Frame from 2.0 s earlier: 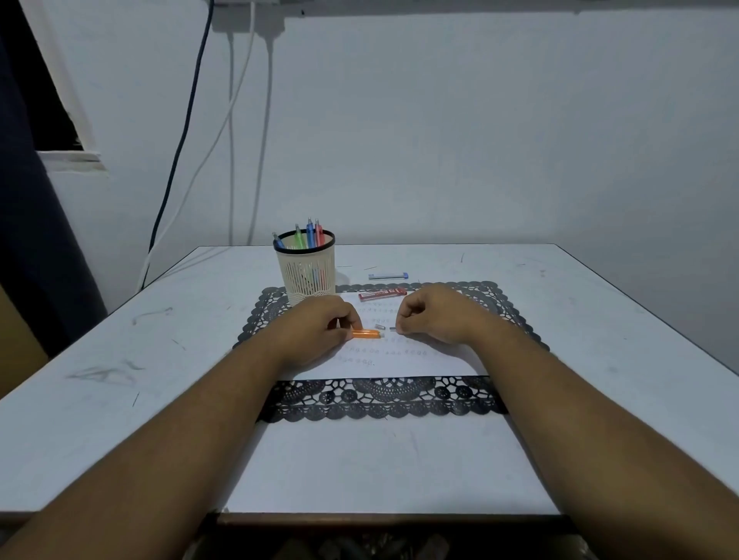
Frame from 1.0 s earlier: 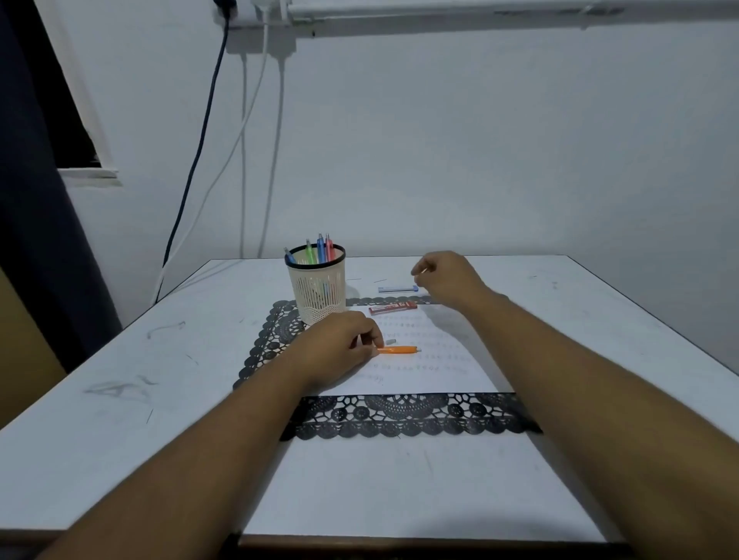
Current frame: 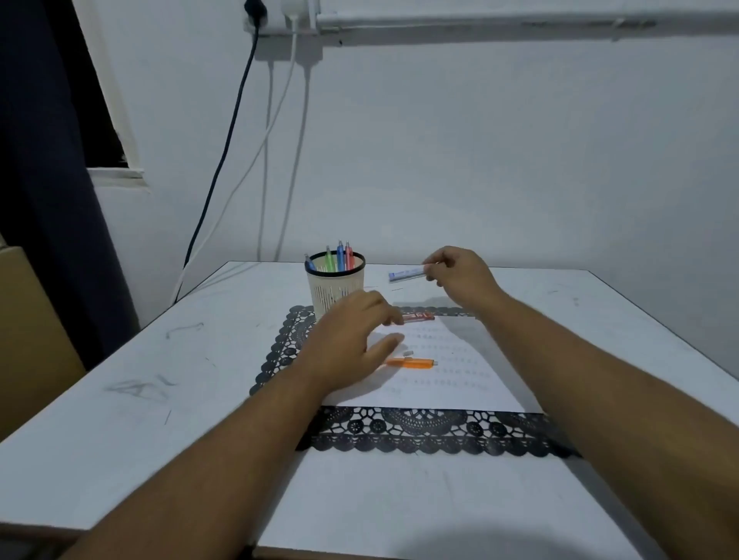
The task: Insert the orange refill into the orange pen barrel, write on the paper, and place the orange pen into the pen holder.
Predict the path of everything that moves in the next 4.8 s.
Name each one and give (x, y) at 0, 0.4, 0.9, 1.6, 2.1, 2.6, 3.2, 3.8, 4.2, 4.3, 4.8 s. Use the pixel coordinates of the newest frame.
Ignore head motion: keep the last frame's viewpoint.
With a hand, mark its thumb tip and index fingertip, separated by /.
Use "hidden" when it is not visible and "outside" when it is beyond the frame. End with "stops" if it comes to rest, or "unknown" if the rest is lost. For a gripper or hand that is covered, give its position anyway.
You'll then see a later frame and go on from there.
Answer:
clear lead case with blue cap: (409, 274) (398, 310) (405, 305) (397, 305) (392, 306) (393, 309) (393, 313) (392, 311) (393, 313) (395, 314) (393, 304)
left hand: (400, 329)/(398, 318) (390, 322)/(386, 301) (384, 311)/(390, 293) (386, 311)/(391, 290) (389, 307)/(390, 292) (387, 322)/(392, 304) (392, 332)/(390, 316) (390, 327)/(388, 314) (388, 326)/(392, 308) (387, 324)/(393, 307) (389, 310)/(392, 295)
right hand: (428, 267)/(424, 269) (415, 299)/(412, 299) (419, 301)/(412, 302) (417, 310)/(414, 311) (408, 324)/(402, 320) (421, 306)/(420, 308) (424, 297)/(420, 295) (426, 295)/(421, 295) (422, 302)/(418, 306) (424, 303)/(420, 306) (411, 317)/(407, 319)

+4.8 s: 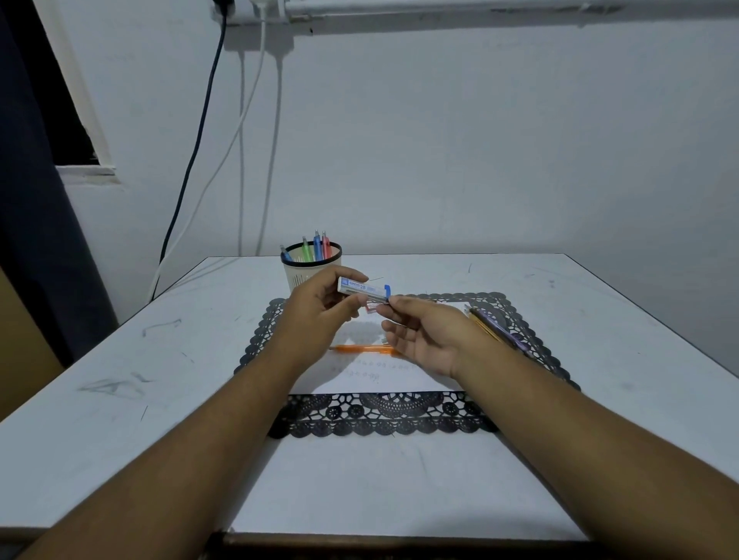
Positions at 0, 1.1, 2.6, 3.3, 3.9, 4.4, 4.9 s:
thin pencil lead refill: hidden hidden (392, 285) (393, 285) (390, 287) (387, 288) (415, 272)
left hand: (363, 296)/(366, 281) (362, 305)/(363, 297) (369, 308)/(367, 304) (371, 308)/(369, 302) (369, 307)/(369, 302) (368, 308)/(371, 294) (364, 308)/(367, 295)
right hand: (386, 303)/(382, 305) (399, 286)/(395, 285) (401, 278)/(402, 279) (399, 275)/(400, 277) (401, 275)/(405, 278) (392, 280)/(391, 275) (433, 259)/(433, 259)

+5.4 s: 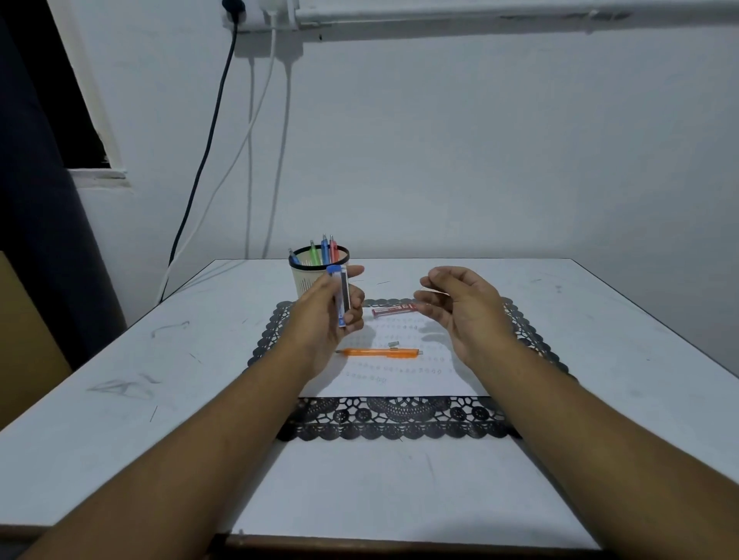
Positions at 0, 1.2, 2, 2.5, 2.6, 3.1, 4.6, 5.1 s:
orange mechanical pencil: (380, 352) (380, 352) (380, 352) (381, 355) (381, 356) (383, 325) (368, 307) (365, 315)
clear lead case with blue cap: (341, 297) (401, 292) (392, 303) stops
left hand: (337, 278)/(362, 274) (409, 295)/(400, 302) (403, 295)/(411, 292) (371, 346)/(379, 349) (370, 347)/(378, 351) (372, 330)/(378, 330) (357, 318)/(362, 316) (356, 322)/(364, 315)
right hand: (429, 276)/(429, 276) (461, 267)/(458, 262) (453, 271)/(452, 269) (443, 282)/(438, 281) (441, 285)/(437, 281) (441, 271)/(438, 270) (407, 327)/(405, 332) (394, 340)/(398, 348)

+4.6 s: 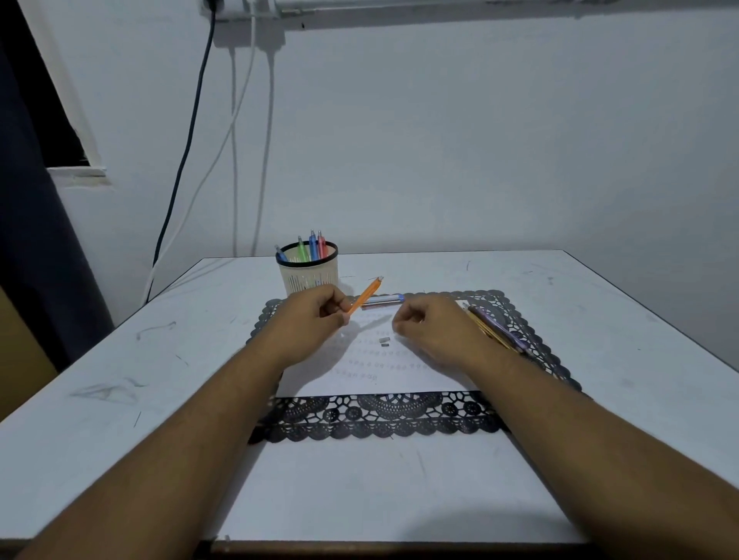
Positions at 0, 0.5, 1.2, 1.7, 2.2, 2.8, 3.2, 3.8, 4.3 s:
orange mechanical pencil: (357, 304) (355, 311) (368, 314) (365, 314) (362, 319) (347, 313) (353, 318) (361, 317) (374, 309)
small pale pencil eraser plug: (385, 339) (385, 339) (399, 289) (397, 294) (395, 311) hidden hidden hidden hidden
small metal pencil cap: (385, 345) (385, 345) (385, 345) (385, 345) (385, 345) (386, 342) (402, 299) (394, 302) (405, 284)
left hand: (345, 315)/(350, 313) (344, 319)/(352, 312) (354, 323)/(360, 322) (352, 322)/(358, 321) (344, 323)/(351, 322) (335, 318)/(339, 319) (340, 321)/(347, 323) (347, 320)/(352, 323) (363, 316)/(370, 313)
right hand: (397, 323)/(395, 328) (385, 337)/(389, 344) (399, 288)/(399, 285) (400, 295)/(400, 299) (394, 307)/(396, 313) (388, 339)/(390, 343) (409, 295)/(398, 296) (399, 296)/(394, 297) (387, 292)/(381, 292)

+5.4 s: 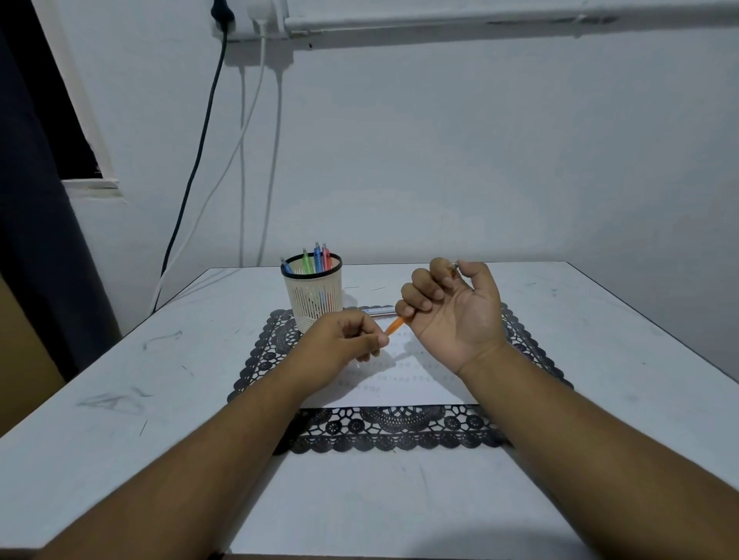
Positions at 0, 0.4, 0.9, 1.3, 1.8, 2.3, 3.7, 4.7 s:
right hand: (450, 264)/(450, 287) (451, 266)/(452, 290) (453, 265)/(453, 291) (446, 258)/(431, 279) (457, 264)/(444, 287) (455, 266)/(448, 290) (455, 261)/(446, 284) (454, 268)/(452, 288)

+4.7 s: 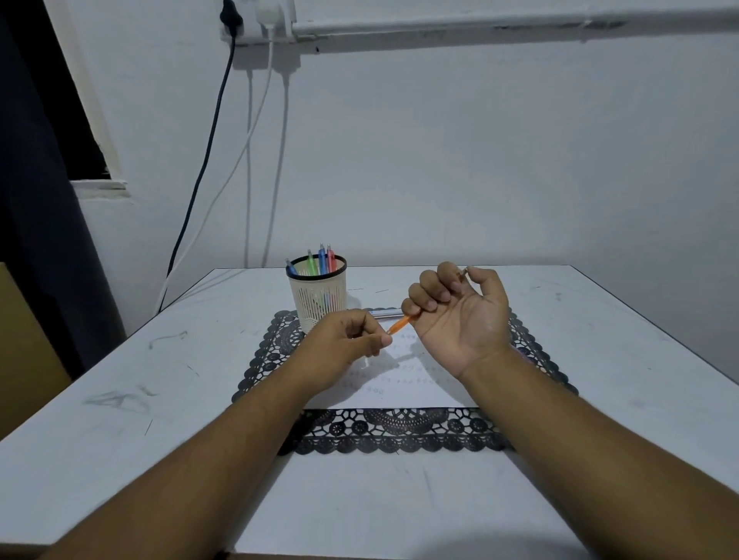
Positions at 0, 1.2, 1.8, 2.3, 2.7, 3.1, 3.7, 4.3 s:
orange mechanical pencil: (426, 304) (429, 303) (436, 300) (429, 296) (431, 285) (437, 346) (435, 346) (472, 323)
small metal pencil cap: (464, 272) hidden (475, 272) (476, 269) (476, 266) (478, 329) (465, 313) (515, 307)
left hand: (389, 339)/(381, 346) (391, 340)/(384, 345) (385, 335)/(391, 335) (380, 324)/(384, 328) (363, 307)/(364, 319) (356, 342)/(349, 361) (355, 345)/(353, 362) (357, 347)/(353, 365)
right hand: (459, 270)/(457, 291) (457, 271)/(461, 293) (476, 269)/(466, 289) (457, 258)/(446, 278) (417, 281)/(410, 288) (401, 374)/(403, 367) (406, 382)/(406, 377) (430, 343)/(437, 340)

